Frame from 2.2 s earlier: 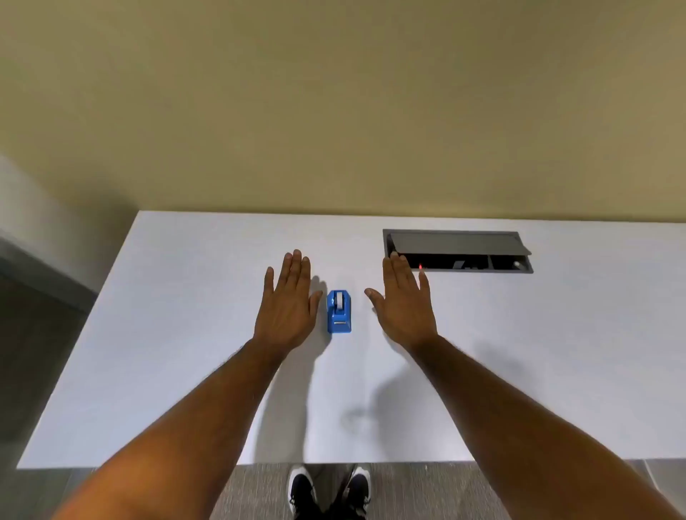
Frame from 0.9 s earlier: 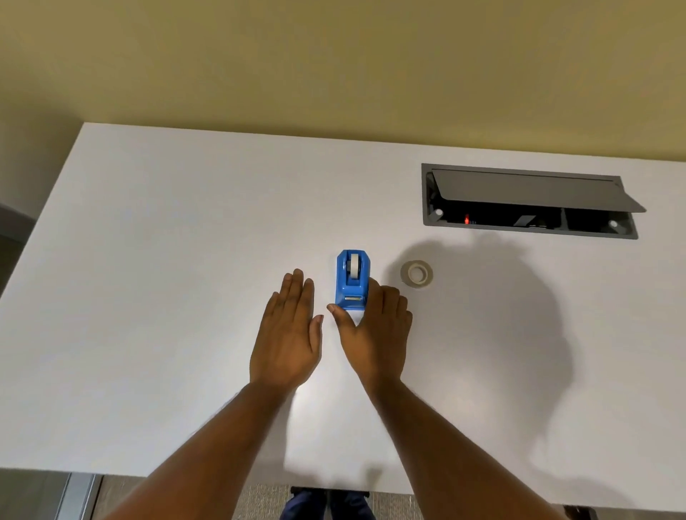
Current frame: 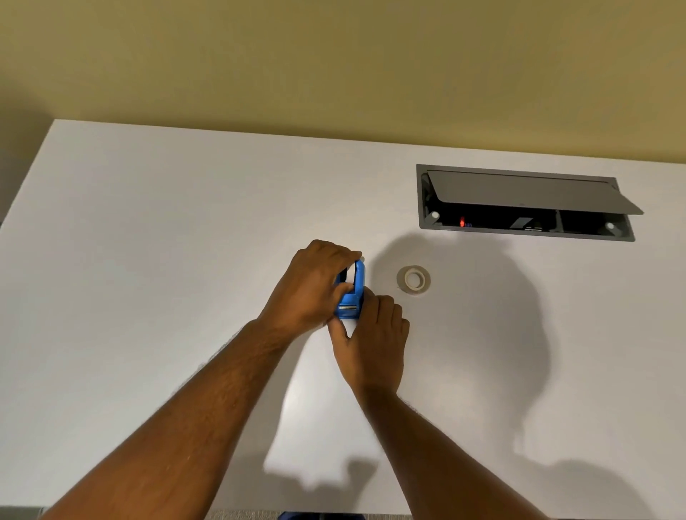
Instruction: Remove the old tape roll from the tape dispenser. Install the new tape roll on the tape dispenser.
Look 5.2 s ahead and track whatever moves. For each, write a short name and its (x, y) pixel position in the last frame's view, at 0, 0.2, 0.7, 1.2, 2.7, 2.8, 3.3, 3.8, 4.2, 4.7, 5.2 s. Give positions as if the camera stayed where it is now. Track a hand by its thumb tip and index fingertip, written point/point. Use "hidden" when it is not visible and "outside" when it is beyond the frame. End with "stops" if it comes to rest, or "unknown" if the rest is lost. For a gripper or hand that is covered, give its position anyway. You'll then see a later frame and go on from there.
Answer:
white nearly empty tape roll: (350, 272) (350, 269) (330, 263) (310, 291) (307, 300) (310, 298) (308, 298) (308, 301) (309, 299) (283, 291) (270, 278)
black tape spool hub: hidden hidden (322, 263) (304, 293) (304, 299) (306, 297) (312, 295) (317, 297) (320, 294) (341, 297) (351, 294)
left hand: (350, 281)/(354, 254) (350, 279)/(353, 252) (333, 274)/(328, 240) (317, 303)/(309, 269) (312, 312)/(305, 276) (310, 312)/(303, 273) (318, 307)/(312, 272) (323, 309)/(318, 274) (323, 308)/(323, 275) (302, 301)/(281, 281) (281, 291)/(270, 269)
right hand: (333, 314)/(367, 297) (332, 316)/(366, 297) (331, 311)/(366, 294) (351, 309)/(373, 292) (324, 299)/(317, 287) (323, 300)/(318, 286) (329, 300)/(324, 285) (318, 307)/(325, 297) (322, 303)/(322, 290) (339, 303)/(343, 296) (349, 301)/(352, 293)

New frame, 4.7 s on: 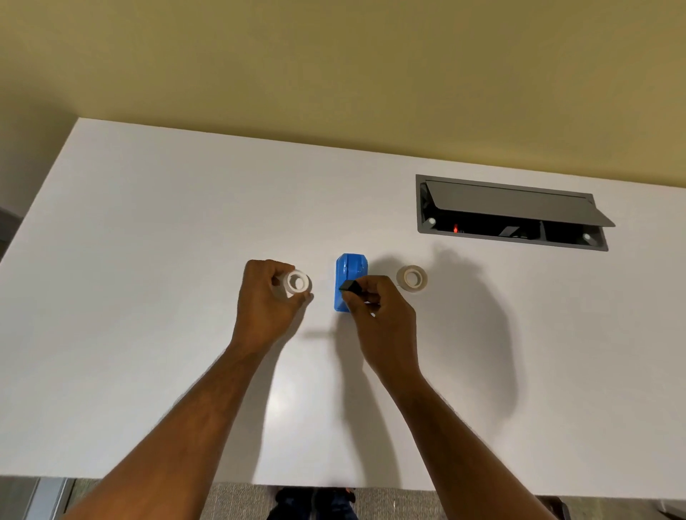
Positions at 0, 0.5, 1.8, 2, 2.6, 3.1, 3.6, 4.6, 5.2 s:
white nearly empty tape roll: (297, 282) (282, 271) stops
black tape spool hub: (350, 287) (359, 286) (323, 279) (325, 278) (352, 269) (360, 274) (363, 279) (363, 278) (357, 266)
clear full tape roll: (412, 278) (412, 278) (415, 277) (412, 277) (387, 271) (373, 273) (369, 278) (358, 277) (355, 266)
left hand: (311, 293)/(293, 274) (291, 284)/(281, 264) (324, 288)/(332, 264) (325, 287)/(332, 264) (347, 277)/(354, 257) (352, 274)/(366, 259) (354, 278)/(359, 267) (348, 276)/(356, 266) (337, 275)/(338, 254)
right hand: (348, 293)/(353, 287) (357, 292)/(360, 285) (411, 284)/(427, 258) (411, 294)/(420, 263) (379, 288)/(389, 251) (365, 293)/(375, 259) (362, 300)/(368, 263) (355, 295)/(354, 263) (350, 278)/(354, 252)

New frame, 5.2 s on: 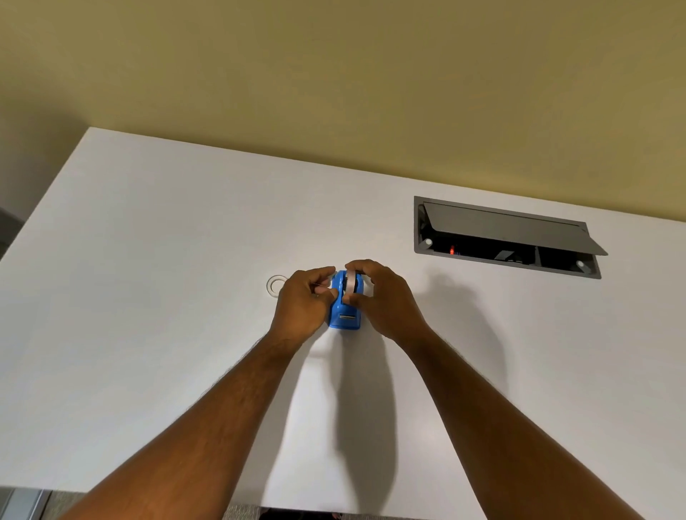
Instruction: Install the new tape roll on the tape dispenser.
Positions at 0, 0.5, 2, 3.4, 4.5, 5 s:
right hand: (345, 294)/(350, 269) (341, 293)/(347, 269) (361, 279)/(358, 277) (358, 315)/(356, 313) (346, 331)/(350, 330) (347, 328)/(344, 329)

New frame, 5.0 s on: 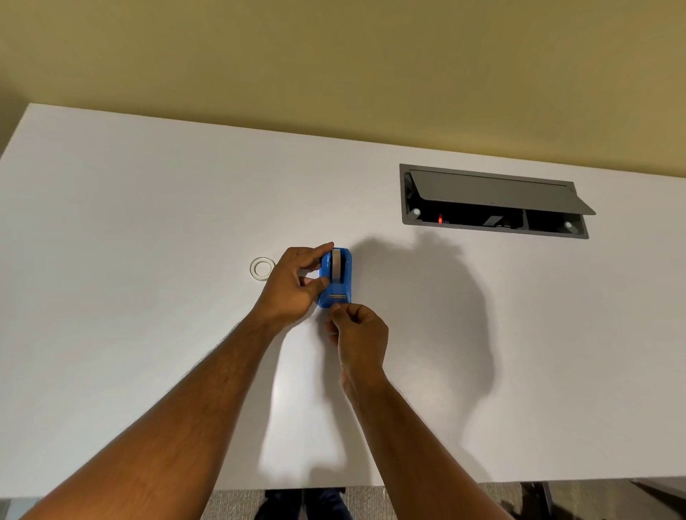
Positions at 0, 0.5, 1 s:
right hand: (337, 307)/(334, 309) (339, 297)/(347, 321) (335, 302)/(362, 319)

